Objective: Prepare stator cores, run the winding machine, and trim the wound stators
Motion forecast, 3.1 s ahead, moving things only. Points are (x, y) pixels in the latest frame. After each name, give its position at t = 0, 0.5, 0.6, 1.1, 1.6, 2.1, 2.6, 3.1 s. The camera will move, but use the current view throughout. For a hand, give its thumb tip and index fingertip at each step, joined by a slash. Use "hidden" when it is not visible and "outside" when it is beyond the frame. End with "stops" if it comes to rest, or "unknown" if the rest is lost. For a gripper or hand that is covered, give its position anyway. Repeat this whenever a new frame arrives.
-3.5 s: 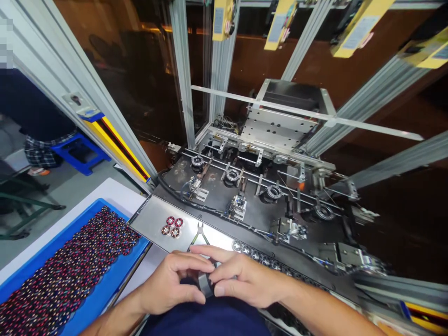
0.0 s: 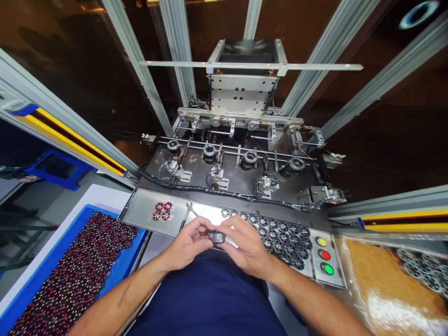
dark stator core: (218, 237) (206, 246) (210, 249) (252, 156) stops
dark stator core: hidden hidden hidden (243, 249) (242, 250) (239, 246) (231, 230) (205, 223)
left hand: (215, 242)/(213, 231) (207, 254)/(212, 235) (209, 258)/(216, 238) (238, 258)/(245, 249) (239, 261)/(241, 251) (240, 254)/(239, 246) (230, 236)/(231, 229) (204, 233)/(201, 217)
right hand: (221, 240)/(213, 227) (214, 247)/(209, 253) (216, 254)/(211, 262) (256, 154)/(256, 161) (253, 157)/(253, 162) (248, 161)/(247, 159) (248, 161)/(247, 159) (227, 211)/(218, 183)

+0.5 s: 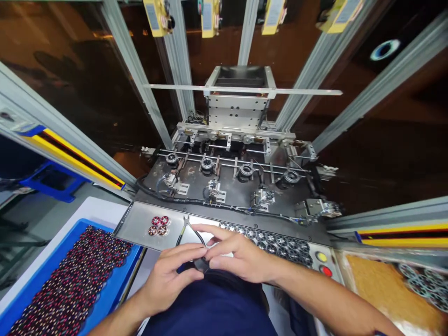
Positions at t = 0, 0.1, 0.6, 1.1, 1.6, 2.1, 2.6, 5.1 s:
dark stator core: (202, 265) (205, 269) (248, 170) stops
dark stator core: hidden hidden (241, 266) (241, 267) (238, 263) (228, 246) (201, 241) (291, 180)
left hand: (202, 274)/(208, 253) (205, 279)/(212, 257) (236, 277)/(244, 267) (237, 280)/(240, 268) (239, 272)/(237, 263) (228, 252)/(229, 244) (200, 251)/(196, 234) unknown
right hand: (210, 267)/(205, 273) (211, 274)/(207, 283) (251, 168)/(251, 174) (249, 170)/(249, 175) (244, 174)/(243, 172) (244, 174)/(243, 171) (222, 228)/(213, 199) (292, 180)/(291, 180)

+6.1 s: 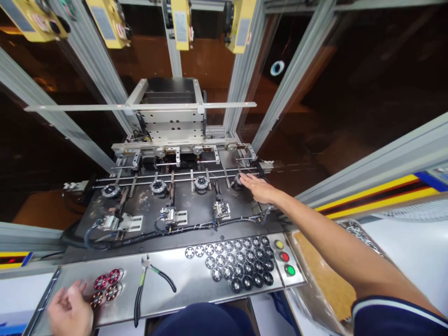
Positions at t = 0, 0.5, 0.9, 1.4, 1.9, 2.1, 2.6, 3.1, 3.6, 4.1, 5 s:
left hand: (81, 285)/(73, 283) (78, 286)/(75, 283) (83, 285)/(75, 282) (84, 285)/(77, 278) (86, 213)/(86, 198) (115, 199)/(117, 186) (119, 203)/(120, 190) (152, 197)/(153, 186) (162, 201)/(163, 187) (112, 269)/(85, 246) (95, 283)/(75, 276)
right hand: (258, 194)/(238, 180) (223, 186)/(200, 185) (221, 184)/(201, 185) (184, 187)/(161, 185) (181, 184)/(160, 187) (181, 184)/(160, 186) (168, 178)/(152, 179) (257, 253)/(257, 239) (282, 296)/(291, 283) (278, 291)/(282, 273) (276, 264)/(285, 250)

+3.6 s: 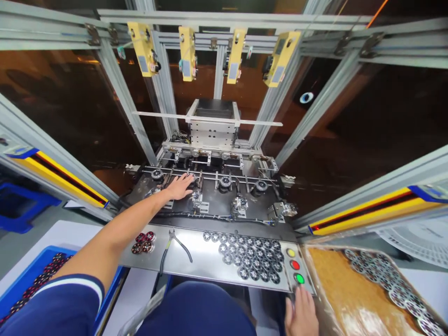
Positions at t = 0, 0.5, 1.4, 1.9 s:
left hand: (193, 190)/(195, 180) (161, 221)/(151, 199) (138, 237)/(126, 228) (138, 238)/(133, 230)
right hand: (288, 299)/(299, 286) (284, 296)/(291, 280) (285, 270)/(297, 261) (284, 269)/(293, 260)

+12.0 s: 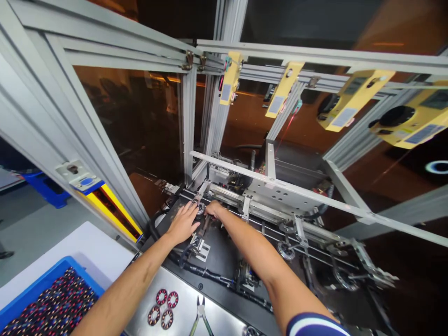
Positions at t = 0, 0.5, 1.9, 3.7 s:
left hand: (199, 221)/(201, 209) (196, 223)/(202, 210) (228, 244)/(232, 231) (227, 247)/(238, 232)
right hand: (202, 204)/(204, 204) (201, 204)/(203, 205) (236, 234)/(236, 227) (236, 221)/(236, 221)

